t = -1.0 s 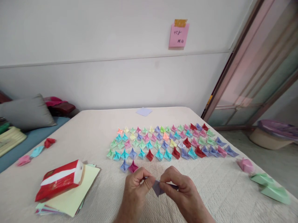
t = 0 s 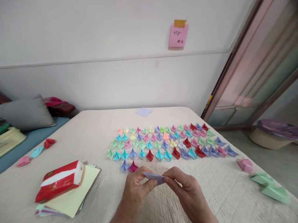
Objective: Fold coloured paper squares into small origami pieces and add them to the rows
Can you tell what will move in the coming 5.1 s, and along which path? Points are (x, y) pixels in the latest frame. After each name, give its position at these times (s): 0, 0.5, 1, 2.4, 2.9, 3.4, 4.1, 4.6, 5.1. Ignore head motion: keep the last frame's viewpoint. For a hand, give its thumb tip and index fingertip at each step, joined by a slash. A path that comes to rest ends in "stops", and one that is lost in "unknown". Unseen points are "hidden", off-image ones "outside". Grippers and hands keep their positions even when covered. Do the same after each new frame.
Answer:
lavender folded origami paper: (156, 178) (155, 175) (155, 173) (155, 179) (156, 177) (163, 177) (159, 182) (157, 182) (158, 185)
left hand: (159, 178)/(158, 182) (157, 175)/(158, 174) (154, 176)/(152, 167) (153, 178)/(156, 169) (153, 178)/(155, 169) (151, 171)/(154, 166) (157, 181)/(155, 180) (158, 179)/(155, 182) (161, 187)/(163, 189)
right hand: (164, 176)/(161, 183) (165, 175)/(174, 189) (168, 177)/(167, 172) (164, 179)/(165, 185) (162, 180)/(160, 179) (166, 174)/(169, 183) (164, 180)/(168, 186) (161, 178)/(164, 186) (160, 180)/(165, 189)

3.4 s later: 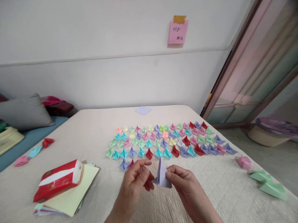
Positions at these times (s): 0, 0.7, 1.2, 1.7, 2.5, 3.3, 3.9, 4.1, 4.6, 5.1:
lavender folded origami paper: (162, 175) (158, 180) (156, 181) (157, 184) (157, 174) (157, 176) (157, 177) (157, 177) (158, 176) (156, 173)
left hand: (150, 169)/(153, 164) (156, 180)/(154, 178) (157, 178)/(154, 180) (160, 186)/(162, 187) (158, 178)/(156, 173) (154, 178)/(154, 173) (156, 178)/(158, 177) (154, 177)/(156, 176) (151, 179)/(155, 181) (152, 179)/(151, 179)
right hand: (165, 172)/(168, 181) (163, 178)/(167, 184) (160, 176)/(163, 184) (159, 178)/(164, 187) (158, 176)/(163, 169) (160, 176)/(164, 175) (158, 177)/(162, 181) (158, 176)/(162, 181) (164, 179)/(164, 181) (163, 177)/(164, 175)

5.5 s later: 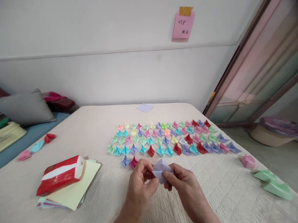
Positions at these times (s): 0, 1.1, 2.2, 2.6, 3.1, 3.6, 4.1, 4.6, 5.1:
lavender folded origami paper: (162, 170) (159, 166) (163, 181) (159, 174) (159, 180) (164, 179) (160, 178) (162, 180) (161, 177)
left hand: (160, 177)/(153, 173) (160, 171)/(155, 163) (159, 175)/(159, 175) (158, 176)/(159, 175) (157, 178)/(157, 181) (158, 178)/(163, 179) (159, 179)/(156, 171) (161, 180)/(161, 177) (160, 177)/(159, 177)
right hand: (161, 171)/(164, 180) (162, 166)/(167, 178) (167, 185)/(158, 174) (160, 175)/(163, 179) (164, 179)/(162, 179) (167, 173)/(164, 173) (164, 175)/(162, 178) (166, 176)/(161, 182) (163, 176)/(160, 178)

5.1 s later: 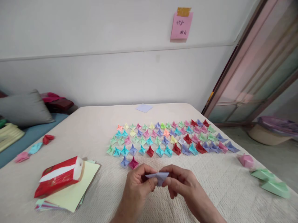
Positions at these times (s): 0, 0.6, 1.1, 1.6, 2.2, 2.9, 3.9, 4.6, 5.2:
lavender folded origami paper: (160, 178) (162, 181) (160, 182) (159, 184) (161, 179) (155, 173) (162, 183) (161, 179) (159, 176)
left hand: (159, 178)/(159, 177) (160, 174)/(162, 179) (160, 179)/(157, 183) (160, 179)/(155, 184) (158, 172)/(155, 166) (154, 175)/(153, 161) (161, 179)/(160, 180) (162, 180)/(159, 181) (159, 177)/(158, 177)
right hand: (162, 176)/(159, 178) (162, 176)/(162, 185) (160, 177)/(160, 187) (158, 176)/(160, 187) (163, 168)/(168, 186) (165, 176)/(157, 173) (163, 175)/(164, 184) (162, 182)/(165, 181) (159, 178)/(163, 179)

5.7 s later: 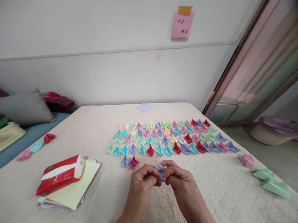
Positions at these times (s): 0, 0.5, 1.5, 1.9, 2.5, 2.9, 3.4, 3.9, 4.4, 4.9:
lavender folded origami paper: (161, 173) (158, 175) (160, 176) (160, 176) (159, 174) (158, 174) (158, 174) (157, 175) (159, 170) (157, 168)
left hand: (159, 175)/(160, 177) (157, 175)/(157, 174) (161, 175)/(159, 177) (159, 176)/(159, 178) (156, 178)/(158, 179) (157, 177)/(158, 177) (158, 177)/(153, 174) (158, 177)/(153, 169) (158, 173)/(153, 164) (153, 167)/(146, 156)
right hand: (165, 179)/(165, 179) (162, 177)/(158, 178) (160, 175)/(160, 178) (160, 177)/(162, 178) (163, 177)/(165, 180) (164, 178)/(161, 179) (161, 175)/(168, 175) (158, 176)/(165, 174) (160, 172)/(169, 174) (161, 171)/(167, 171)

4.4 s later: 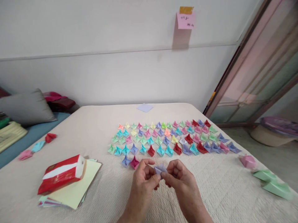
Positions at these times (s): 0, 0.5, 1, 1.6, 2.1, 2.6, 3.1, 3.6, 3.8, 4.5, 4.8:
lavender folded origami paper: (160, 170) (158, 168) (163, 182) (159, 174) (160, 173) (158, 176) (159, 177) (159, 182) (160, 181) (159, 175) (158, 176)
left hand: (159, 173)/(154, 164) (154, 167)/(147, 156) (159, 175)/(161, 163) (160, 175)/(158, 176) (160, 175)/(162, 171) (157, 176)/(157, 173) (158, 178)/(157, 178) (158, 182)/(156, 184) (157, 181)/(157, 181) (162, 178)/(159, 171) (162, 179)/(159, 173)
right hand: (161, 172)/(170, 174) (163, 171)/(169, 172) (162, 179)/(163, 183) (161, 176)/(162, 175) (162, 175)/(163, 175) (158, 174)/(160, 176) (159, 176)/(162, 180) (161, 181)/(165, 189) (162, 181)/(163, 188) (165, 179)/(164, 169) (163, 176)/(162, 185)

